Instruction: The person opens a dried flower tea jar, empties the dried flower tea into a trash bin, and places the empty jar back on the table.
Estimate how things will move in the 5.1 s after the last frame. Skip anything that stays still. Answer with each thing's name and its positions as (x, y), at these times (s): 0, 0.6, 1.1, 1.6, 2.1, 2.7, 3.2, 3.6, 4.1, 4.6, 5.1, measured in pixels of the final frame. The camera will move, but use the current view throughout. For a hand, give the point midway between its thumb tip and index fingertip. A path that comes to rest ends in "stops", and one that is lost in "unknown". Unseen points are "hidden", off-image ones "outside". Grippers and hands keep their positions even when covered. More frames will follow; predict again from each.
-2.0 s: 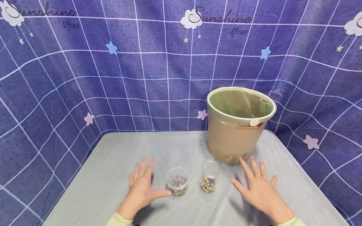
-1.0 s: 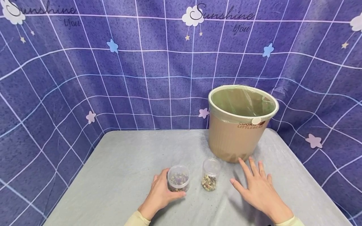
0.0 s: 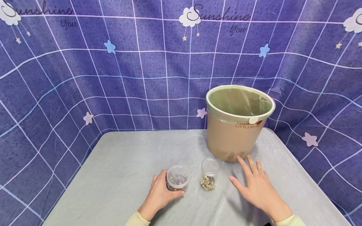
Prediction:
wide clear jar of dried flower tea: (177, 181) (177, 173) (171, 155) (173, 142) (176, 138) (178, 139) (180, 139) (182, 140) (186, 143) (189, 147) (189, 147)
clear round plastic jar lid: (178, 175) (178, 168) (174, 149) (177, 136) (181, 132) (186, 133) (189, 134) (191, 136) (194, 139) (197, 143) (197, 145)
left hand: (174, 181) (173, 173) (168, 154) (170, 142) (173, 137) (176, 137) (179, 138) (181, 139) (184, 141) (185, 144) (188, 147)
right hand: (230, 166) (229, 163) (222, 151) (216, 137) (211, 129) (206, 131) (201, 135) (193, 131) (193, 131) (192, 136) (191, 138)

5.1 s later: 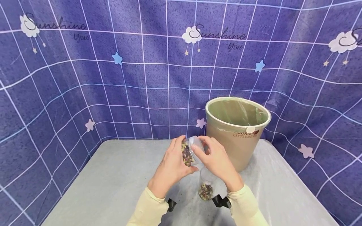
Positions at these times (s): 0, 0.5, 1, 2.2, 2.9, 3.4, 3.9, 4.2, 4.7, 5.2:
right hand: (191, 143) (190, 144) (190, 144) (190, 147) (189, 148) (189, 150) (190, 152) (190, 153) stops

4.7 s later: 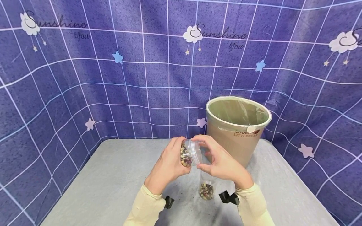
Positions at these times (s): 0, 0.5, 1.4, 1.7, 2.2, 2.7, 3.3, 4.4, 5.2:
right hand: (192, 153) (191, 154) (190, 142) (189, 142) (190, 143) (189, 144) (189, 145) (189, 148) (189, 149)

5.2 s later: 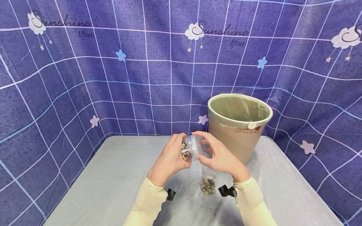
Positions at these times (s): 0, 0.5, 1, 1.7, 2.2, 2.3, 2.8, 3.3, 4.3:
right hand: (191, 145) (190, 145) (192, 139) (192, 137) (192, 137) (192, 137) (191, 139) (190, 140) (191, 142)

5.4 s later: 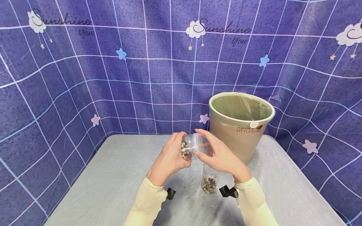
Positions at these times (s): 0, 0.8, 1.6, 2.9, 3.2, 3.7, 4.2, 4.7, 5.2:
wide clear jar of dried flower tea: (188, 147) (184, 144) (167, 137) (159, 135) stops
clear round plastic jar lid: (198, 145) (198, 144) (195, 148) (182, 175) (179, 179) (181, 184) (183, 186) stops
left hand: (184, 148) (178, 145) (163, 139) (154, 136) stops
right hand: (192, 142) (192, 141) (187, 146) (173, 175) (172, 179) (174, 185) (176, 188) stops

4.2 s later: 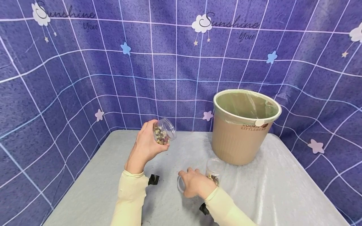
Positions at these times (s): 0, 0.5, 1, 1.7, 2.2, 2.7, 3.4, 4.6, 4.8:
right hand: (179, 184) (178, 185) (178, 185) (173, 181) (172, 180) (174, 173) (179, 166) (202, 145) (209, 141)

